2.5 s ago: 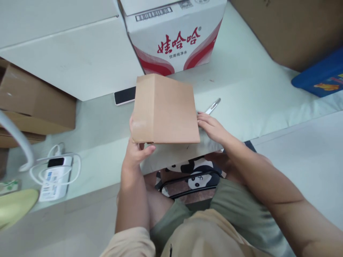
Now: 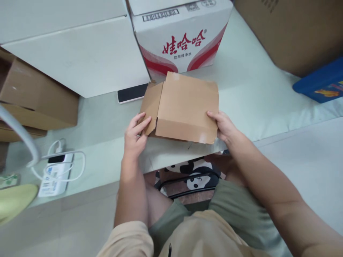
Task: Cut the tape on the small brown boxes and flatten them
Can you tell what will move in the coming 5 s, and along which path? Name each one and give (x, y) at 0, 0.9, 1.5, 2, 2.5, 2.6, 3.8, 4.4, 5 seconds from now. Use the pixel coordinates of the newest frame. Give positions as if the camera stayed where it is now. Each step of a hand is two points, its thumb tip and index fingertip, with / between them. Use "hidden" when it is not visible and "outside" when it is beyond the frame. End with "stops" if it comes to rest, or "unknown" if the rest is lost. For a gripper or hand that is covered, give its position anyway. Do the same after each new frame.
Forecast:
small brown cardboard box: (182, 109) (185, 133) (179, 119) (210, 107) (243, 47) (257, 21) hidden hidden (202, 32)
small brown cardboard box: (40, 94) (40, 94) (40, 94) (40, 94) (40, 94) (40, 94) (10, 110) (150, 130) (172, 121)
left hand: (145, 130)/(151, 117) (156, 133)/(151, 119) (145, 124)/(136, 116) (137, 121)/(135, 129) (141, 121)/(138, 135) (141, 120)/(139, 134) (74, 141)/(70, 160) (61, 139)/(77, 135) (111, 119)/(143, 118)
right hand: (205, 112)/(203, 111) (210, 125)/(205, 122) (211, 116)/(208, 113) (244, 114)/(240, 112) unknown

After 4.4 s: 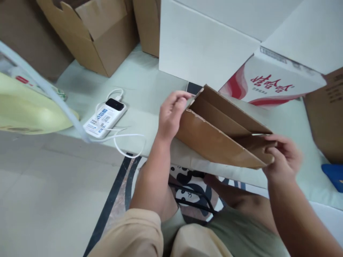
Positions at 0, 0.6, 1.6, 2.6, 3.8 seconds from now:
small brown cardboard box: (222, 130) (257, 133) (269, 142) (242, 119) (276, 129)
left hand: (179, 95)/(188, 100) (235, 108)/(228, 118) (240, 127)/(228, 136) (202, 107)/(203, 104) (242, 137)/(241, 127)

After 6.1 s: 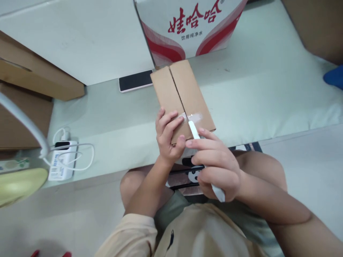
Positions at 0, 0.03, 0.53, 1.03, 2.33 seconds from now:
small brown cardboard box: (181, 100) (181, 100) (182, 101) (182, 99) (181, 92)
white utility knife: (204, 156) (204, 156) (205, 162) (253, 133) (229, 121)
left hand: (182, 136)/(184, 119) (182, 136)/(185, 119) (183, 136)/(184, 120) (178, 135)/(179, 119) (154, 121)/(144, 106)
right hand: (202, 172)/(197, 182) (202, 172)/(198, 183) (203, 177)/(197, 186) (221, 132)/(215, 134) (201, 121)/(206, 106)

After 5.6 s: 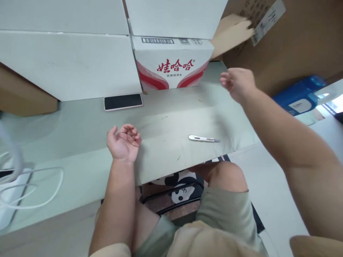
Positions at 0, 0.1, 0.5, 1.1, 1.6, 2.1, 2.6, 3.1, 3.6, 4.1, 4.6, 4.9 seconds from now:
small brown cardboard box: (232, 34) (215, 61) stops
small brown cardboard box: (24, 93) (24, 93) (24, 93) outside outside (136, 145) (167, 140) (165, 141) (168, 141) (152, 117) (170, 117) (171, 122)
left hand: (114, 124)/(128, 128) (112, 124)/(126, 128) (75, 138)/(91, 143) (18, 168)/(17, 171) outside/(14, 176) (1, 173)/(49, 148) (118, 129)/(126, 128) (141, 130)/(138, 118) (138, 128)/(141, 123) (105, 125)/(108, 121) (148, 129)/(148, 143) (158, 139)/(154, 151)
right hand: (226, 73)/(228, 74) (208, 84)/(210, 84) (159, 118)/(156, 110) outside outside/(0, 108) (166, 144)/(152, 139) (187, 139)/(192, 128) (195, 145)/(186, 143) (201, 147)/(191, 136) (185, 142)/(188, 122) (184, 148)/(181, 129) (188, 145)/(182, 134)

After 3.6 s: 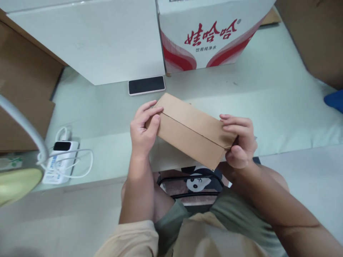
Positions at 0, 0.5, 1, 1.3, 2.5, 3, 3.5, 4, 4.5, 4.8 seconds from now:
small brown cardboard box: (190, 131) (174, 102) (195, 103) (195, 109) (182, 113) (191, 110) (191, 111) (192, 111) (184, 113) (175, 117)
white utility knife: (237, 133) (237, 133) (237, 133) (237, 133) (238, 121) (234, 147) (232, 157) (225, 155) (259, 104) (223, 111)
left hand: (159, 114)/(162, 109) (126, 110)/(129, 105) (169, 116)/(168, 130) (179, 127)/(174, 140) (172, 123)/(181, 111) (187, 134)/(192, 114) (185, 136)/(189, 114) (186, 134)/(192, 116) (176, 138)/(181, 120) (164, 139)/(165, 125)
right hand: (235, 145)/(223, 130) (212, 135)/(219, 111) (211, 144)/(211, 119) (217, 140)/(211, 126) (237, 114)/(237, 117) (248, 177)/(240, 173) (243, 186)/(237, 182) (233, 180)/(230, 183) (236, 130)/(232, 130) (211, 130)/(209, 123)

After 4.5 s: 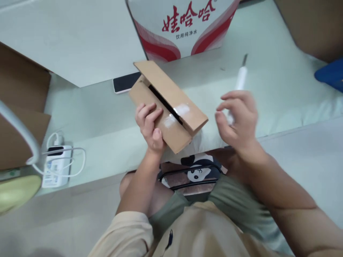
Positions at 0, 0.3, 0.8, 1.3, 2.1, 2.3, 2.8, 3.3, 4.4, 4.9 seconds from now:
small brown cardboard box: (167, 106) (160, 111) (173, 98) (175, 94) (159, 120) (150, 114) (191, 114) outside hidden hidden
brown cardboard box with notched flaps: (20, 139) (20, 139) (20, 139) (20, 139) (20, 139) (20, 139) (20, 139) (20, 139) (20, 139) outside
white utility knife: (239, 87) (211, 100) hidden hidden hidden hidden hidden (213, 114) stops
left hand: (158, 130)/(162, 112) (147, 133)/(148, 119) (147, 130)/(148, 111) (160, 126)/(143, 113) unknown
right hand: (218, 117)/(215, 117) (200, 120)/(198, 114) (193, 124)/(191, 106) (198, 116)/(203, 105) (221, 109)/(208, 112) (227, 94)/(216, 99) (269, 128)/(261, 125) outside outside outside

